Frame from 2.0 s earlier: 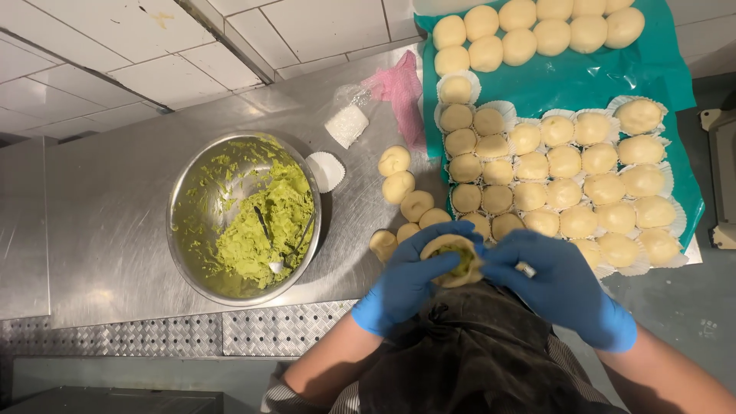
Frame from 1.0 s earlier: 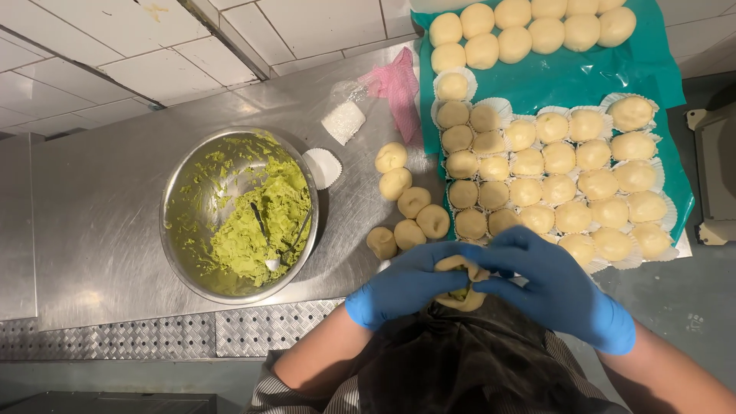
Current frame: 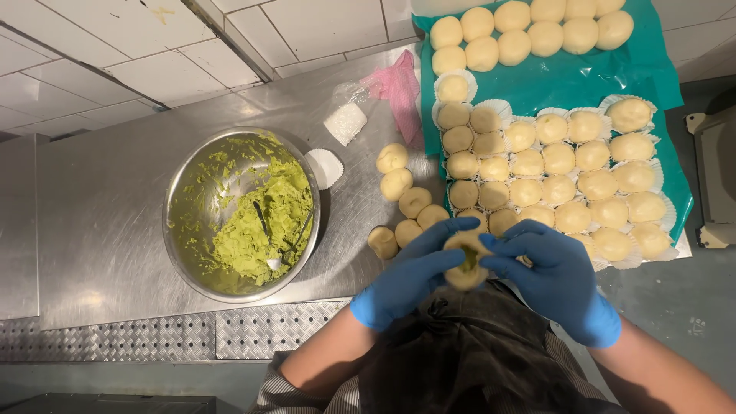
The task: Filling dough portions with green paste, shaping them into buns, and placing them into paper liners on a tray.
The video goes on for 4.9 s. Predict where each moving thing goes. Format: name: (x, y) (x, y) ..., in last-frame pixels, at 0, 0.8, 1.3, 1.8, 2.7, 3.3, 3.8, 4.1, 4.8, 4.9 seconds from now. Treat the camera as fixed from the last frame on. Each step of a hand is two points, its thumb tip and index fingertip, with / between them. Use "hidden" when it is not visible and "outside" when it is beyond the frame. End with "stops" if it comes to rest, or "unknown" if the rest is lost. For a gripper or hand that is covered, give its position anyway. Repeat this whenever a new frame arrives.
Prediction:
filled dough bun: (466, 260) (461, 258) (458, 280) (453, 283) (443, 299) (337, 291) (293, 298) (291, 267) (373, 276) (377, 301)
white paper liner: hidden hidden hidden hidden hidden hidden hidden (363, 154) (365, 229) (382, 242)
left hand: (459, 252)/(473, 220) (456, 238)/(477, 216) (444, 251)/(481, 254) (447, 243)/(484, 205) (402, 223)/(475, 228) (295, 270)/(346, 252) (248, 283)/(294, 259) (246, 257)/(283, 235) (342, 235)/(381, 234) (364, 248)/(389, 248)
right hand: (489, 263)/(490, 250) (474, 268)/(482, 266) (470, 303)/(479, 296) (467, 298)/(483, 293) (438, 308)/(458, 291) (336, 195)/(343, 192) (350, 177)/(356, 172) (359, 165)/(364, 147) (365, 297)/(363, 249) (373, 318)/(357, 278)

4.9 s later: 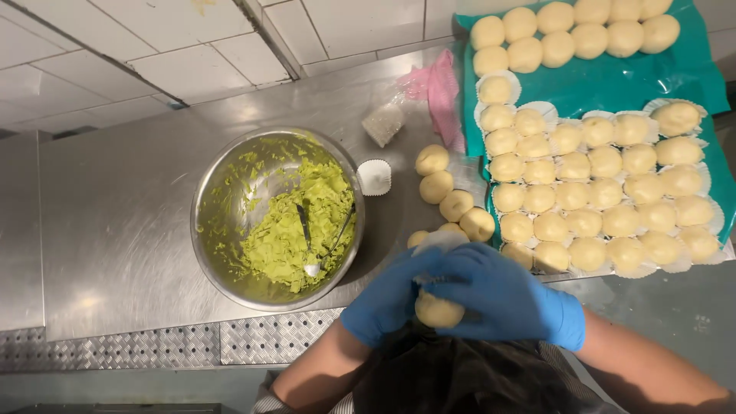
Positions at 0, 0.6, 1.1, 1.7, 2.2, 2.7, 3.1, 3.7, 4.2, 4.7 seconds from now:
filled dough bun: (440, 307) (494, 246) (495, 237) (606, 92) (569, 95) (559, 98) (549, 101) stops
white paper liner: (442, 246) (478, 245) (486, 229) (602, 90) (568, 92) (558, 96) (549, 100) stops
pale dough portion: (432, 160) (432, 160) (432, 160) (432, 160) (432, 160) (432, 160) (432, 160) (448, 155) (431, 157) (438, 152)
left hand: (422, 252)/(445, 252) (457, 230)/(476, 217) (467, 229)/(479, 211) (483, 197)/(485, 184) (464, 188)/(472, 183) (460, 193)/(469, 183) (422, 216)/(433, 207) (368, 246)/(380, 231) (383, 242)/(395, 223) (374, 250)/(368, 220)
right hand: (440, 325)/(427, 283) (479, 258)/(478, 214) (490, 246)/(501, 199) (608, 87)/(618, 73) (567, 97)/(560, 85) (525, 124)/(526, 92) (453, 156)/(444, 143) (446, 152)/(450, 140) (426, 160)/(434, 144) (443, 133)/(434, 120)

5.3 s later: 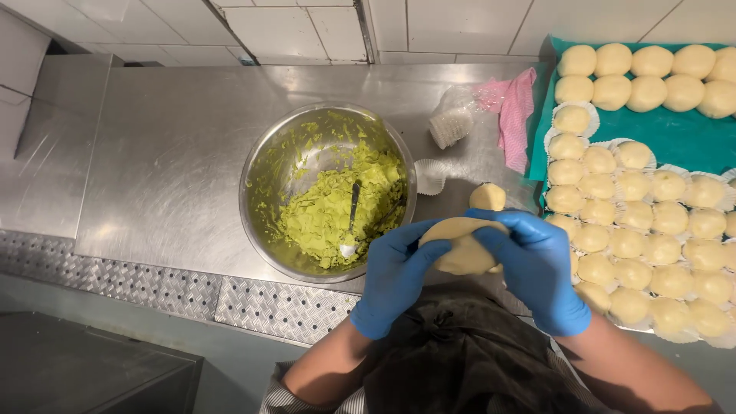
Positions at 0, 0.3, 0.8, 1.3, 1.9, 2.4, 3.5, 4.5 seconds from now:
pale dough portion: (463, 245) (462, 250) (460, 257) (448, 252) (411, 262) (344, 290) (303, 293) (306, 232)
metal spoon: (353, 216) (353, 216) (353, 216) (353, 216) (353, 216) (353, 216) hidden (347, 233)
left hand: (443, 249)/(442, 224) (446, 252)/(446, 234) (439, 251)/(434, 227) (427, 264)/(422, 241) (405, 267)/(397, 228) (330, 292)/(363, 269) (272, 298)/(295, 278) (337, 235)/(298, 206)
right hand: (476, 233)/(475, 222) (474, 245)/(474, 216) (462, 251)/(463, 226) (452, 237)/(456, 234) (418, 253)/(417, 245) (350, 269)/(345, 255) (361, 262)/(361, 261) (360, 218)/(351, 232)

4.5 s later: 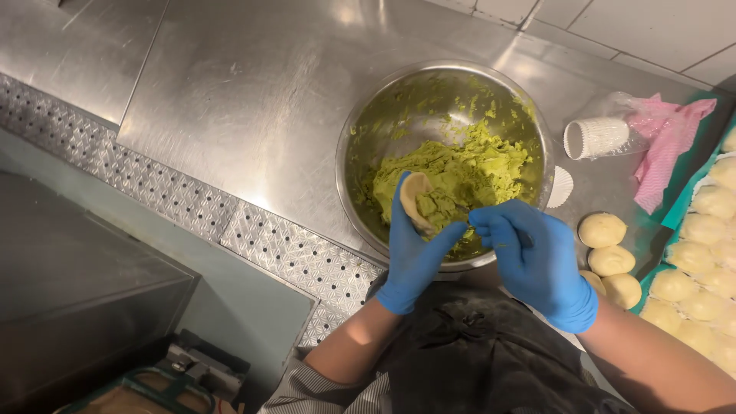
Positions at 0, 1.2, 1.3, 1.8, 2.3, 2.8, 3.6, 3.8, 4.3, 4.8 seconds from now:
pale dough portion: (419, 202) (425, 202) (425, 201) (418, 210) (412, 219) (376, 217) (360, 221) (370, 216) (401, 209) (436, 229)
metal spoon: (460, 219) (469, 219) (470, 220) (464, 215) (500, 215) (496, 213) (460, 237) (490, 217) (472, 240) (481, 227)
left hand: (464, 220)/(415, 171) (444, 215)/(426, 178) (440, 214)/(427, 181) (413, 212)/(421, 188) (392, 201)/(422, 186) (348, 204)/(381, 185) (333, 214)/(360, 198) (362, 218)/(373, 191) (416, 221)/(403, 187) (437, 247)/(445, 202)
right hand: (499, 211)/(476, 221) (499, 235)/(487, 238) (502, 240)/(489, 240) (512, 251)/(494, 246) (555, 200)/(533, 218) (540, 210)/(525, 210) (483, 229)/(466, 236) (528, 212)/(510, 217) (517, 269)/(503, 261) (537, 239)/(543, 218)

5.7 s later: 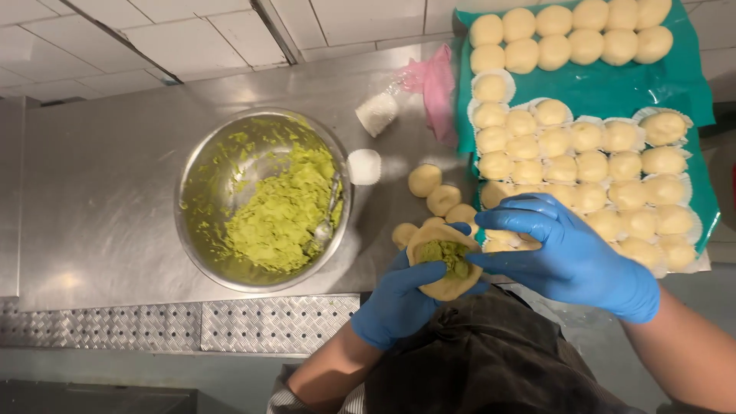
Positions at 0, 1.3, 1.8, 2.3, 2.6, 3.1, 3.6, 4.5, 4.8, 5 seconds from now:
pale dough portion: (444, 261) (506, 260) (513, 268) (505, 251) (511, 265) (512, 248) (522, 251) (518, 248) (511, 240) (527, 259)
left hand: (434, 269)/(452, 228) (508, 270)/(519, 239) (519, 276)/(536, 247) (516, 253)/(521, 226) (517, 247)/(516, 240) (531, 246)/(536, 214) (532, 251)/(530, 208) (508, 234)/(522, 205) (519, 232)/(528, 202) (520, 247)/(540, 227)
right hand: (494, 277)/(473, 242) (538, 254)/(534, 246) (539, 260)/(538, 253) (541, 256)/(536, 249) (538, 264)/(525, 235) (535, 264)/(549, 260) (541, 243)/(545, 236) (545, 253)/(551, 243) (531, 249)/(537, 248) (527, 264)/(534, 247)

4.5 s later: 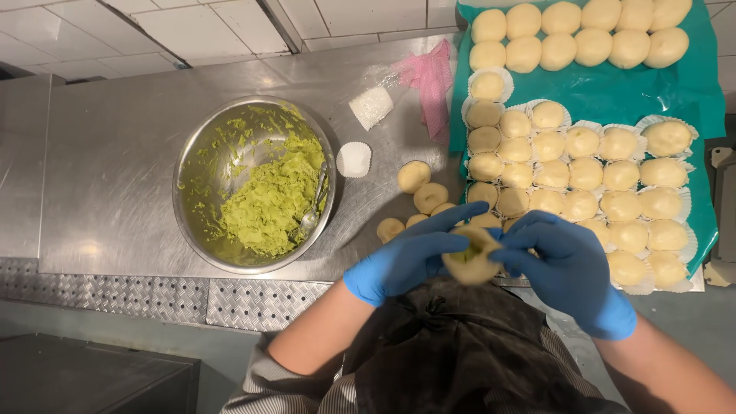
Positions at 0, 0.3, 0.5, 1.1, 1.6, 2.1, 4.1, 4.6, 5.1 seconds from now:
pale dough portion: (471, 255) (465, 247) (478, 268) (469, 266) (464, 264) (454, 262) (572, 262) (555, 261) (504, 244)
small stack of white paper liners: (353, 159) (353, 159) (353, 159) (353, 159) (353, 159) (353, 159) (353, 159) (372, 163) (393, 176)
left hand: (457, 241)/(482, 212) (468, 240)/(484, 210) (471, 254)/(496, 235) (466, 267)/(495, 245) (444, 248)/(492, 209) (401, 195)/(484, 191) (407, 185)/(387, 162) (390, 176)/(375, 176) (481, 220)/(477, 214)
right hand: (500, 262)/(505, 253) (487, 257)/(492, 257) (476, 272)/(485, 256) (474, 287)/(476, 283) (478, 287)/(482, 282) (465, 261)/(470, 245) (542, 235)/(554, 229) (611, 219)/(561, 230) (498, 212)/(499, 214)

